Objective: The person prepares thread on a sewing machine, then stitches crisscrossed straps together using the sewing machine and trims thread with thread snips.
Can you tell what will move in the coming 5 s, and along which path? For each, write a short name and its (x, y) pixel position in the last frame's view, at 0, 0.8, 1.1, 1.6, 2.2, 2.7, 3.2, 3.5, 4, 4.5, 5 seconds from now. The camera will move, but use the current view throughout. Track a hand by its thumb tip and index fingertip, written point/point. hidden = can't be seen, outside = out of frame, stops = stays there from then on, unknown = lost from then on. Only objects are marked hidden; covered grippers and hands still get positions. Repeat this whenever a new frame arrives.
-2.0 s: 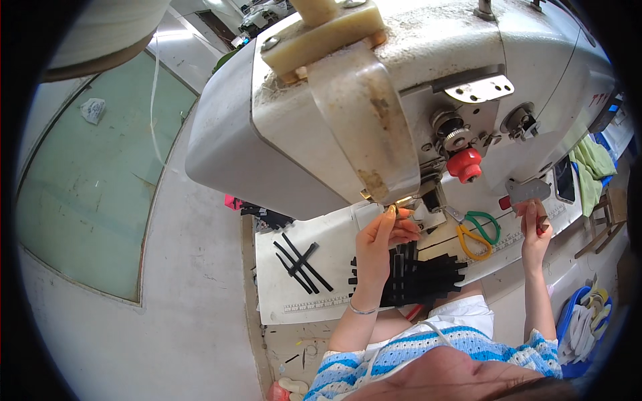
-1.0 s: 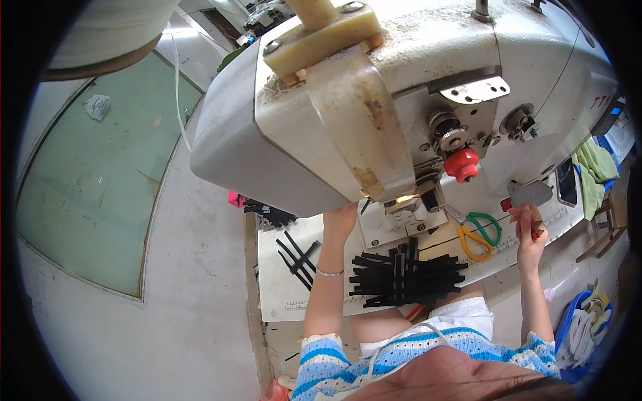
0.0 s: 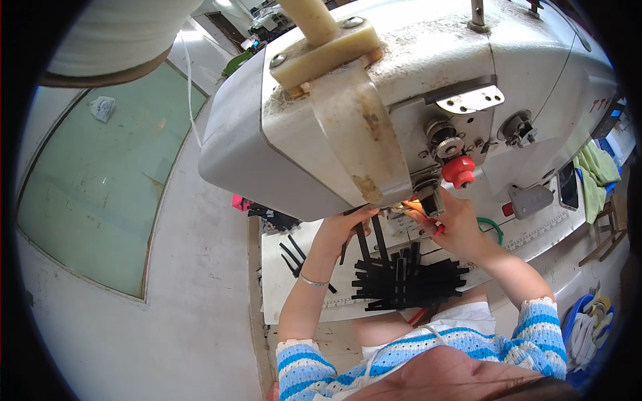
red thread snips: (437, 230) (437, 226) (441, 222) (523, 211) (512, 206) (438, 258) (450, 268) (441, 275) (455, 244) (418, 254) (426, 254)
black crisscrossed strap piece: (367, 221) (369, 223) (368, 220) (396, 237) (397, 232) (400, 278) (385, 285) (380, 286) (326, 282) (307, 258) (307, 258)
left hand: (374, 206)/(374, 209) (373, 204)/(375, 206) (366, 204)/(367, 211) (406, 234)/(406, 250) (393, 229)/(397, 227) (399, 284)/(402, 284) (388, 293)/(397, 280) (387, 296)/(396, 284) (331, 283)/(328, 278) (346, 271)/(327, 269) (406, 279)/(395, 277)
right hand: (423, 220)/(424, 214) (425, 220)/(431, 213) (428, 216)/(430, 210) (508, 189)/(502, 178) (497, 196)/(495, 190) (428, 271)/(433, 245) (446, 278)/(443, 257) (434, 295)/(434, 271) (443, 255)/(441, 243) (412, 255)/(413, 247) (414, 264)/(413, 260)

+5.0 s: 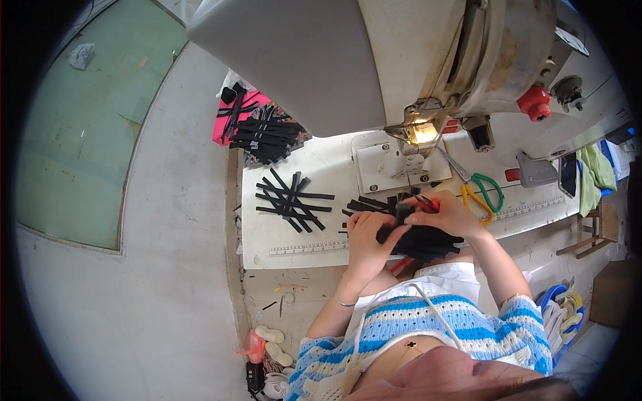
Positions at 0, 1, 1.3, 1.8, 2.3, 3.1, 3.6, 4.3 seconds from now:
red thread snips: (426, 203) (437, 144) (456, 154) (483, 170) (504, 185) (435, 190) (430, 174) (434, 166)
black crisscrossed strap piece: (397, 221) (408, 179) (407, 180) (407, 178) (408, 175) (403, 158) (401, 150) (393, 145)
left hand: (402, 228)/(391, 224) (400, 152)/(405, 159) (399, 153)/(404, 158) (399, 152)/(403, 158) (399, 154)/(394, 167) (383, 144)/(385, 138) (385, 178)/(381, 183) (392, 145)/(395, 148)
right hand: (413, 212)/(411, 208) (445, 150)/(444, 133) (442, 161)/(439, 144) (449, 164)/(444, 145) (488, 172)/(479, 168) (409, 180)/(408, 188) (408, 165)/(404, 171) (410, 158)/(402, 172)

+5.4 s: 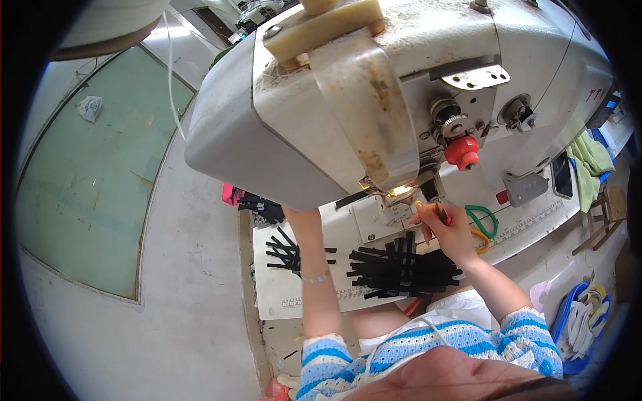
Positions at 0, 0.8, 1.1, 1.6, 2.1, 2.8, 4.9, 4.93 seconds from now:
red thread snips: (441, 215) (421, 216) (422, 214) (486, 190) (502, 196) (504, 198) (437, 218) (434, 217)
black crisscrossed strap piece: (356, 197) (364, 215) (365, 215) (385, 208) (386, 200) (373, 198) (355, 215) (357, 215)
left hand: (310, 182)/(310, 178) (360, 195)/(366, 204) (358, 195)/(362, 198) (386, 239)/(390, 248) (399, 228)/(405, 234) (392, 220)/(403, 225) (352, 197)/(353, 201) (353, 196)/(354, 201)
right hand: (420, 208)/(413, 225) (398, 217)/(389, 223) (399, 213)/(391, 217) (464, 182)/(451, 180) (487, 182)/(473, 185) (489, 185)/(475, 190) (424, 213)/(414, 224) (416, 215)/(407, 227)

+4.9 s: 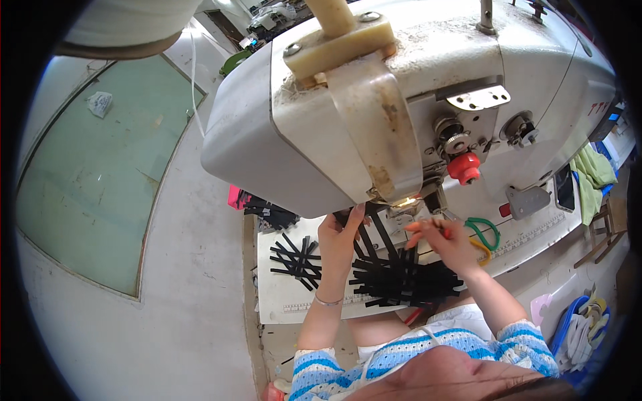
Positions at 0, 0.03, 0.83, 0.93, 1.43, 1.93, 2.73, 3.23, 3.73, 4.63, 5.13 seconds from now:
red thread snips: (441, 230) (439, 229) (413, 239) (413, 238) (440, 235) (503, 211) (511, 212) (442, 226) (425, 264) (436, 247) (459, 233)
black crisscrossed strap piece: (362, 225) (363, 224) (363, 225) (364, 224) (360, 221) (398, 239) (395, 225) (379, 271) (369, 275) (341, 284) (304, 262)
left hand: (360, 206)/(361, 211) (360, 206)/(361, 211) (360, 205)/(360, 206) (360, 204)/(359, 206) (348, 209)/(352, 212) (403, 244)/(402, 246) (398, 228)/(396, 225) (372, 279)/(377, 272) (366, 281)/(368, 275) (337, 275)/(333, 271) (321, 279)/(296, 272)
right hand: (429, 224)/(419, 235) (421, 226)/(412, 238) (389, 241)/(384, 250) (389, 240)/(385, 250) (417, 229)/(410, 241) (488, 199)/(476, 211) (496, 199)/(485, 207) (443, 227)/(437, 222) (419, 277)/(417, 258) (423, 250)/(418, 243) (443, 233)/(439, 231)

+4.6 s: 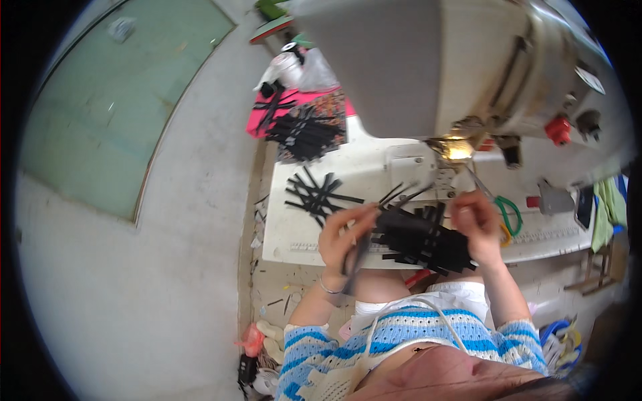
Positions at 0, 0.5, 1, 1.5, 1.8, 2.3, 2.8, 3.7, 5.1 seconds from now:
red thread snips: (471, 213) (490, 208) (462, 212) (463, 204) (468, 207) (471, 188) (486, 185) (493, 183) (459, 201)
black crisscrossed strap piece: (367, 229) (326, 197) stops
black crisscrossed strap piece: hidden hidden (434, 228) (434, 225) (431, 224) (431, 208) (436, 190) (437, 192) (437, 173)
left hand: (366, 217)/(365, 212) (339, 220)/(314, 208) (434, 239)/(426, 221) (435, 241)/(427, 222) (438, 231)/(430, 219) (432, 201)/(426, 206) (432, 163)/(433, 177) (434, 170)/(429, 182) (420, 158)/(412, 139)
right hand: (459, 213)/(454, 204) (475, 203)/(470, 200) (452, 209)/(453, 211) (447, 207)/(449, 216) (445, 208)/(451, 215) (447, 188)/(453, 195) (469, 177)/(474, 169) (478, 174)/(481, 166) (439, 191)/(433, 198)

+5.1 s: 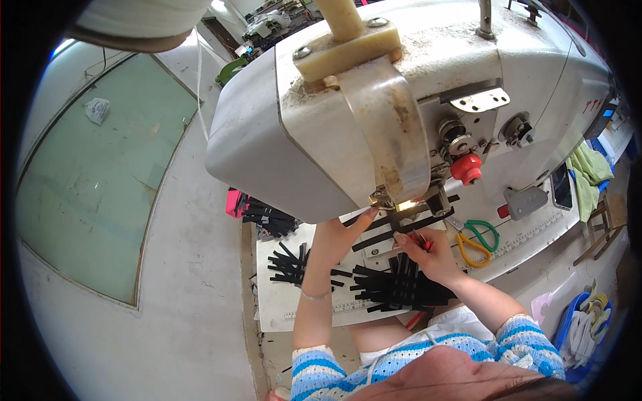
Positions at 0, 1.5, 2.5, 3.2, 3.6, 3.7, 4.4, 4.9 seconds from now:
red thread snips: (422, 242) (427, 223) (437, 233) (424, 229) (423, 227) (424, 227) (471, 213) (501, 212)
black crisscrossed strap piece: (394, 223) (375, 215) (357, 215) (374, 227) (378, 228) (379, 227) (389, 223) (390, 217)
left hand: (374, 215)/(364, 198) (385, 213)/(387, 217) (322, 197)/(328, 193) (373, 213)/(376, 218) (377, 212)/(384, 220) (377, 211)/(381, 217) (390, 243)/(399, 255) (403, 235)/(410, 242)
right hand: (399, 239)/(398, 246) (406, 222)/(403, 231) (418, 227)/(410, 243) (402, 227)/(396, 245) (402, 226)/(409, 249) (402, 225)/(409, 249) (466, 191)/(459, 210) (492, 195)/(481, 213)

